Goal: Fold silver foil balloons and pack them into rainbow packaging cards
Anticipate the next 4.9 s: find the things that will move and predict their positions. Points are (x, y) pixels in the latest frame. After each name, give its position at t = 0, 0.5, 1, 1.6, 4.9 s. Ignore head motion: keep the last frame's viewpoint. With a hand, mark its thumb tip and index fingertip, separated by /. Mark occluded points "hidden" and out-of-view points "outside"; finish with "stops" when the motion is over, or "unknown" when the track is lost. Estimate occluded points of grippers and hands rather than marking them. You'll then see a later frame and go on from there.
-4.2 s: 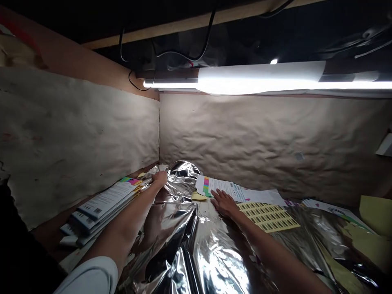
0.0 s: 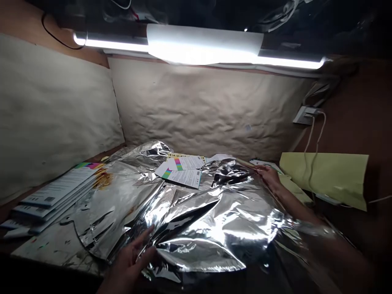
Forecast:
silver foil balloon: (214, 219) (193, 230) (204, 236) (197, 227) (227, 218)
left hand: (158, 243)/(160, 221) (160, 252)/(156, 227) (163, 267)/(158, 234) (159, 254)/(161, 259) unknown
right hand: (258, 169)/(257, 166) (196, 199)/(191, 182) (189, 189)/(193, 194) (175, 176)/(183, 182) outside

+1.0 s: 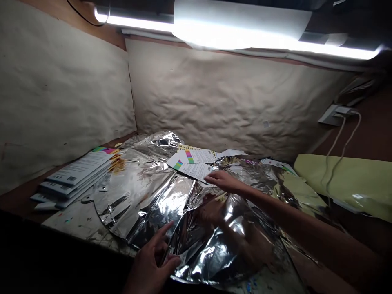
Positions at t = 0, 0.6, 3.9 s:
silver foil balloon: (217, 229) (212, 220) (236, 213)
left hand: (179, 254)/(172, 222) (175, 241)/(175, 246) unknown
right hand: (203, 182)/(206, 187) (190, 168)/(197, 175) outside

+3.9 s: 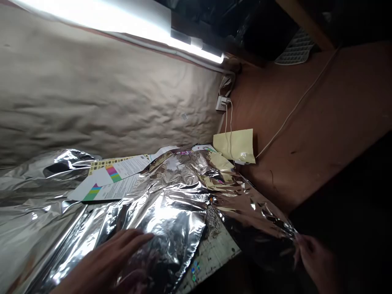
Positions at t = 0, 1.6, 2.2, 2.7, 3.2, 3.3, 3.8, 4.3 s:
silver foil balloon: (181, 208) (193, 214) (188, 210) (165, 216) (153, 218) (157, 213) (159, 204) (159, 210)
right hand: (299, 232)/(298, 238) (274, 199)/(270, 185) (203, 162)/(203, 157) (192, 160)/(192, 153) (180, 163)/(179, 159) (187, 154)/(188, 152) (186, 146)/(189, 149) (182, 148)/(182, 149)

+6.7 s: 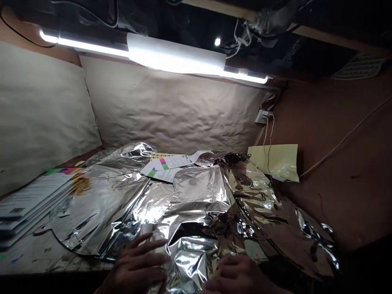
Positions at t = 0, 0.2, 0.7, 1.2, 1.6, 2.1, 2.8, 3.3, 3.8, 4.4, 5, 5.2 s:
silver foil balloon: (190, 220) (189, 221) (188, 216) (191, 218) (200, 197) (198, 196) (195, 194) (197, 196) (192, 194) (189, 217) (188, 207) (188, 206)
left hand: (156, 274)/(166, 270) (159, 269)/(162, 270) (151, 269)/(155, 270) (162, 222)/(159, 227) (185, 175)/(177, 164) (177, 202)/(173, 189) (188, 206)/(181, 192) (186, 203)/(179, 190) (176, 186)/(168, 162) (181, 234)/(185, 236) (177, 211)/(171, 213) (176, 213)/(172, 205)
right hand: outside/(198, 292) (224, 191)/(214, 196) (206, 162)/(203, 160) unknown

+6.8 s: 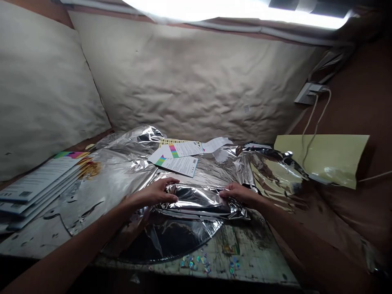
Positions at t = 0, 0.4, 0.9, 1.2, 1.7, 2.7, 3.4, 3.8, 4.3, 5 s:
silver foil balloon: (199, 202) (200, 201) (201, 200) (200, 203) (199, 249) (197, 212) (208, 244) (213, 229) (207, 218) (208, 218)
left hand: (179, 195)/(179, 181) (179, 194)/(178, 170) (197, 209)/(195, 188) (196, 210)/(195, 188) (188, 225)/(197, 211) (187, 229)/(178, 236) (184, 286)/(205, 243) (197, 241)/(202, 234) (202, 219)/(196, 189) (209, 233)/(208, 203)
right hand: (219, 194)/(225, 203) (221, 196)/(225, 196) (209, 210)/(207, 191) (206, 211)/(207, 189) (244, 268)/(219, 244) (209, 222)/(218, 196) outside/(213, 247) (226, 243)/(218, 230) (218, 218)/(228, 198) (208, 233)/(209, 202)

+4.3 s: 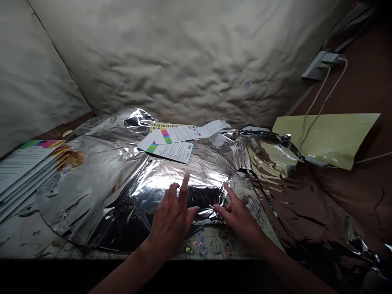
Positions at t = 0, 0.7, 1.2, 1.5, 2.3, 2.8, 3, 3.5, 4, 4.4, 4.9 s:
silver foil balloon: (203, 204) (205, 204) (204, 203) (207, 202) (207, 202) (207, 202) (207, 202) (207, 202) (207, 202) (207, 202) (218, 256)
rainbow packaging card: (170, 151) (170, 151) (175, 150) (179, 151) (178, 146) (184, 146) (184, 137) (175, 124) (173, 147) (172, 153) (175, 185)
left hand: (199, 206)/(191, 177) (205, 218)/(205, 190) (179, 162)/(176, 143) (176, 152)/(170, 147) (169, 146)/(164, 140) (175, 140)/(174, 140) (180, 136)/(179, 136) (188, 146)/(187, 145) (179, 172)/(191, 132) (176, 175)/(178, 136) (172, 207)/(189, 166)
right hand: (215, 204)/(225, 183) (204, 218)/(205, 188) (204, 216)/(204, 190) (221, 171)/(216, 162) (187, 139)/(186, 141) (197, 135)/(195, 137) (203, 133)/(199, 136) (195, 134)/(195, 135) (193, 147)/(193, 143) (207, 169)/(204, 156) (244, 261)/(228, 247)

